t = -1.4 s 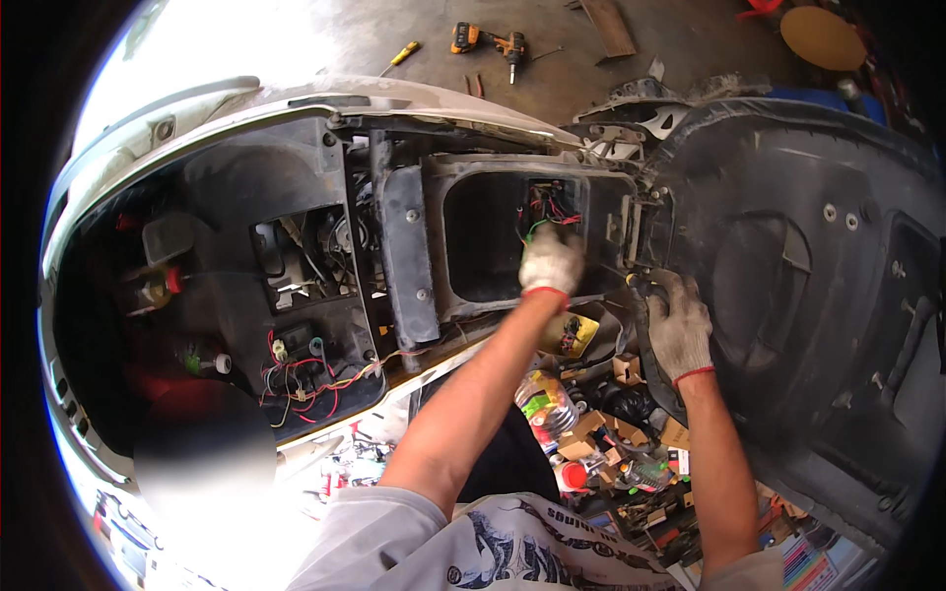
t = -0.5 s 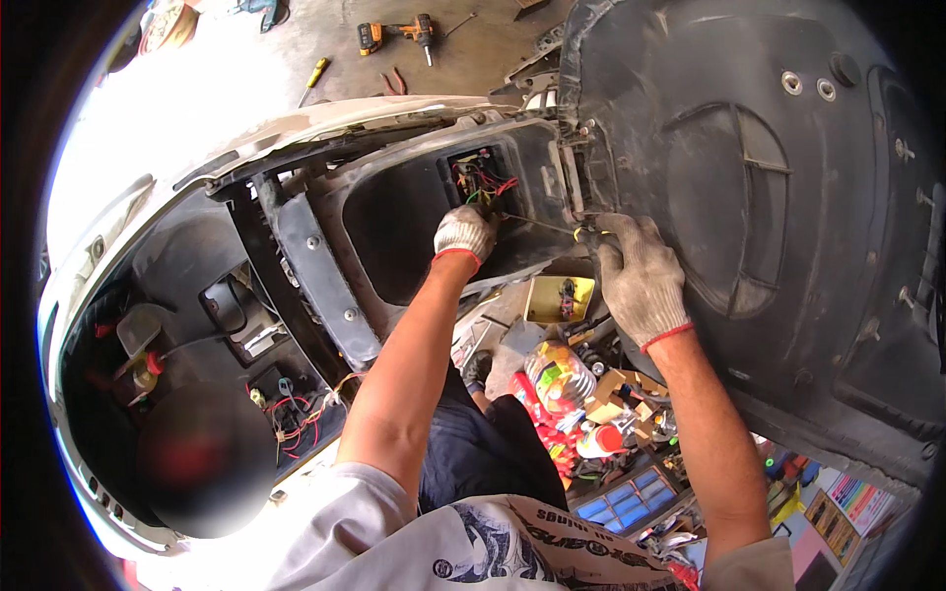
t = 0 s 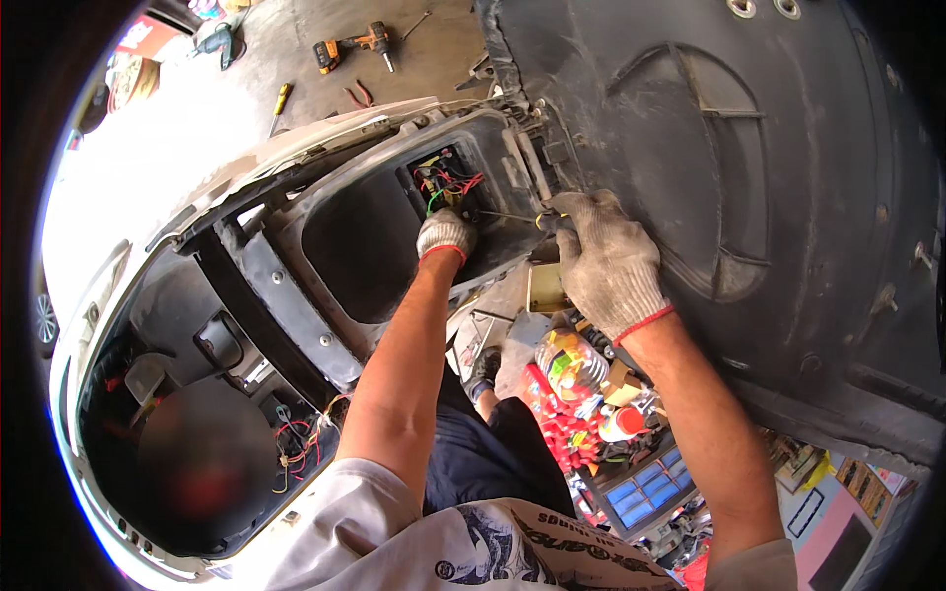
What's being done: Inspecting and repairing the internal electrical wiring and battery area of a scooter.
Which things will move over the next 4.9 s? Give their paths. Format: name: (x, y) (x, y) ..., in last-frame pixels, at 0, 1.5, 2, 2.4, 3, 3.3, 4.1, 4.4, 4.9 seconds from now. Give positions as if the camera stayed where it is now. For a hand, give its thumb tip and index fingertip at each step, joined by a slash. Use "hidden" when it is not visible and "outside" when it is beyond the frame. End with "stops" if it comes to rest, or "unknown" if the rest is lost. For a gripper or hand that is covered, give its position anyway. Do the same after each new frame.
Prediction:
right hand: (570, 229)/(572, 205) (564, 227)/(565, 206) (564, 227)/(564, 204) (565, 239)/(565, 207) (565, 242)/(562, 205) (561, 242)/(562, 209) (563, 244)/(563, 209) (563, 246)/(564, 210) (555, 242)/(563, 214)

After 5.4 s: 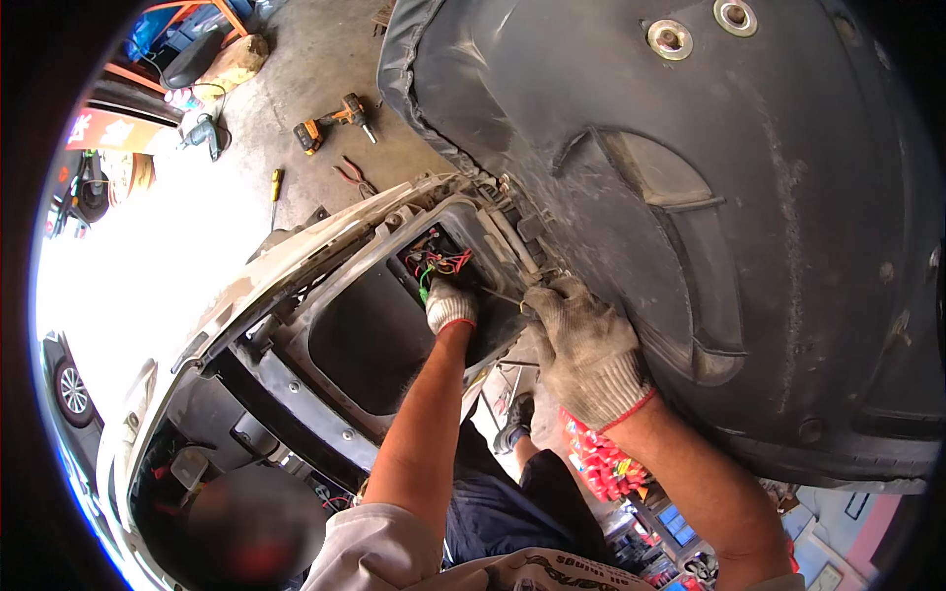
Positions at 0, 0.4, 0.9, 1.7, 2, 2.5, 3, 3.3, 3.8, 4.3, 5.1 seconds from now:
right hand: (540, 326)/(541, 296) (543, 323)/(543, 298) (542, 321)/(544, 298) (539, 321)/(539, 296) (540, 325)/(539, 294) (550, 332)/(543, 301) (544, 330)/(542, 292) (529, 340)/(527, 292) (531, 338)/(535, 302) (546, 347)/(543, 322) (528, 324)/(537, 303)

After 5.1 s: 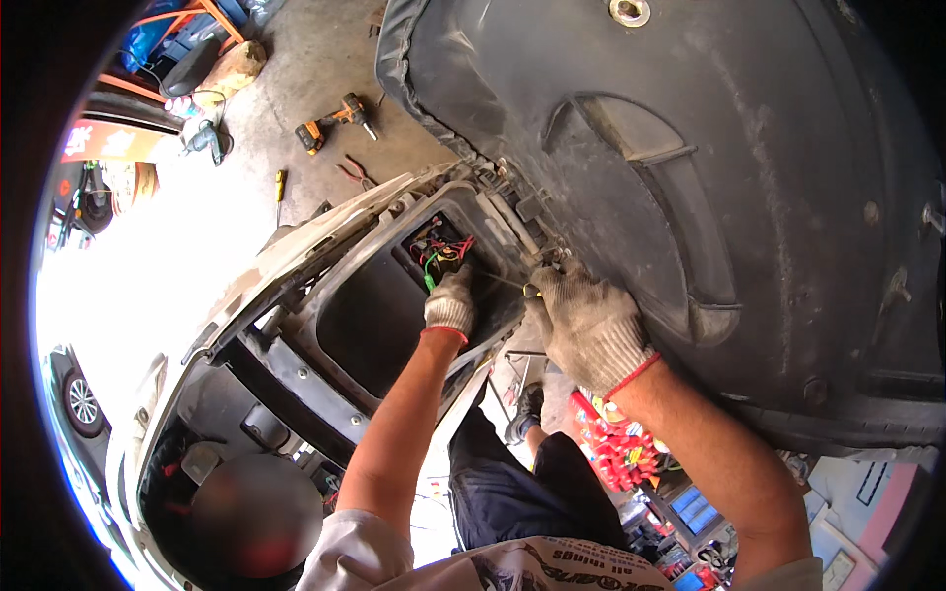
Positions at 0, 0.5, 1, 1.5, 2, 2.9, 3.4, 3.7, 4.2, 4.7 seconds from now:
left hand: (471, 281)/(463, 266) (478, 279)/(478, 269) (477, 278)/(473, 267) (474, 282)/(473, 271) (474, 283)/(474, 269) (474, 284)/(477, 268) (474, 285)/(477, 268) (473, 285)/(478, 268) (480, 283)/(482, 271) (481, 283)/(479, 277)
right hand: (538, 298)/(547, 278) (550, 295)/(557, 274) (548, 296)/(554, 278) (550, 308)/(559, 282) (550, 306)/(565, 289) (563, 310)/(564, 291) (549, 323)/(559, 292) (555, 316)/(559, 288) (545, 327)/(546, 299) (570, 318)/(568, 293)

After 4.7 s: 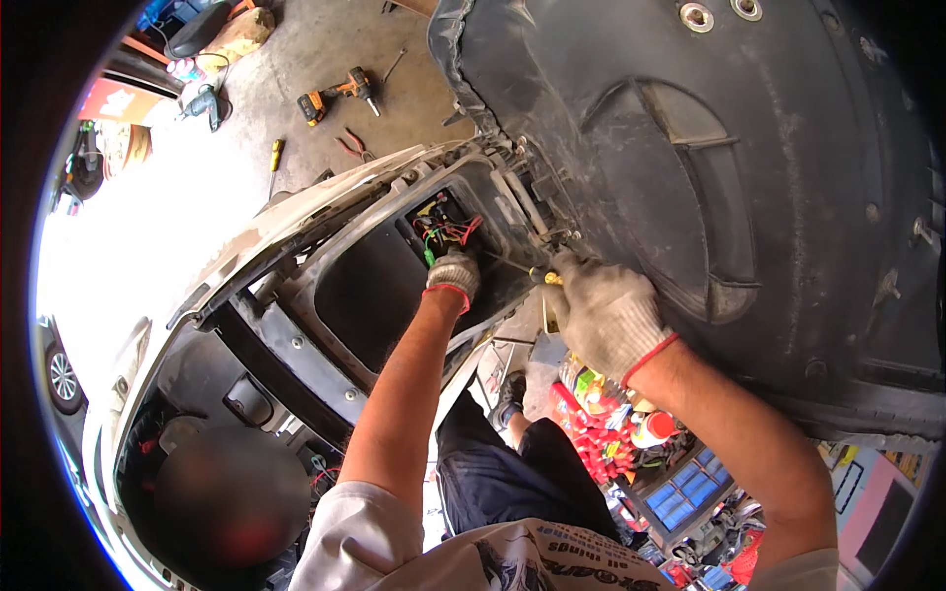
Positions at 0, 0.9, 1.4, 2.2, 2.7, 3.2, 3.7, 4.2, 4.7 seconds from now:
yellow and black screwdriver: (532, 272) (513, 273) (513, 277) (525, 267) (515, 268) (516, 264) (513, 262) stops
left hand: (467, 264)/(464, 258) (465, 264)/(467, 250) (457, 270)/(454, 254) (463, 258)/(452, 231) (447, 283)/(424, 265) (444, 286)/(433, 267) (451, 270)/(440, 255) (459, 267)/(452, 252) (433, 257)/(423, 249)
right hand: (570, 298)/(567, 273) (535, 301)/(530, 288) (548, 298)/(543, 280) (550, 289)/(548, 274) (544, 288)/(541, 273) (536, 283)/(536, 270) (534, 284)/(531, 268) (537, 284)/(539, 272) (530, 284)/(530, 274)

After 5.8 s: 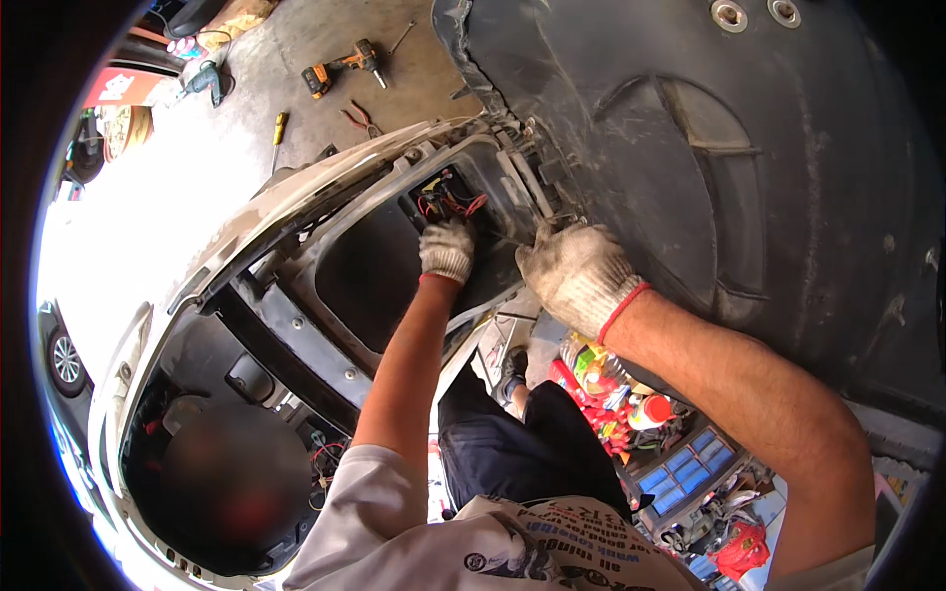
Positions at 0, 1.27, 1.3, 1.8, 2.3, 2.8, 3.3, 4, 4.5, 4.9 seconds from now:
yellow and black screwdriver: (520, 247) (514, 246) (515, 247) (517, 243) (519, 244) (517, 245) (515, 244) (546, 238) stops
left hand: (462, 232)/(455, 226) (442, 225)/(437, 193) (441, 225)/(436, 193) (461, 238)/(459, 203) (459, 234)/(463, 208) (454, 234)/(451, 223) (474, 259)/(477, 231) (565, 230)/(557, 234) (571, 235)/(562, 236) (569, 251)/(553, 235)
right hand: (542, 266)/(542, 256) (542, 269)/(537, 253) (542, 270)/(537, 254) (540, 267)/(536, 251) (547, 268)/(539, 250) (545, 268)/(536, 248) (547, 263)/(541, 246) (562, 272)/(564, 254) stops

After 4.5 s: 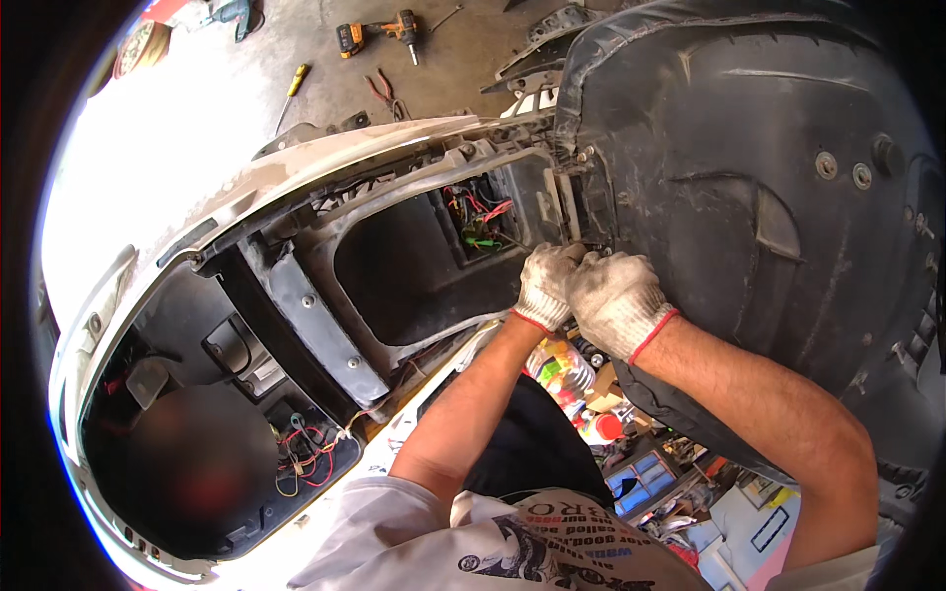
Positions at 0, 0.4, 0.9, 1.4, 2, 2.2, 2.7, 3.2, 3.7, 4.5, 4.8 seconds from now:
yellow and black screwdriver: (576, 260) (581, 261) (566, 268) (569, 267) (565, 293) (571, 272) (564, 266) (561, 279) hidden hidden hidden
left hand: (596, 262)/(585, 260) (588, 275)/(576, 257) (481, 254)/(478, 238) (487, 242)/(480, 235) (476, 246)/(471, 241) (479, 244)/(472, 240) (478, 243)/(471, 239) (579, 296)/(584, 241) (596, 266)/(592, 252) (597, 288)/(592, 268) (592, 285)/(584, 264)
right hand: (588, 292)/(586, 273) (589, 292)/(586, 276) (592, 283)/(587, 258) (594, 279)/(591, 260) (584, 315)/(585, 296) (584, 284)/(588, 262) (586, 294)/(578, 275) (587, 291)/(581, 269) (575, 289)/(572, 269) (575, 304)/(579, 288) (577, 296)/(581, 282)

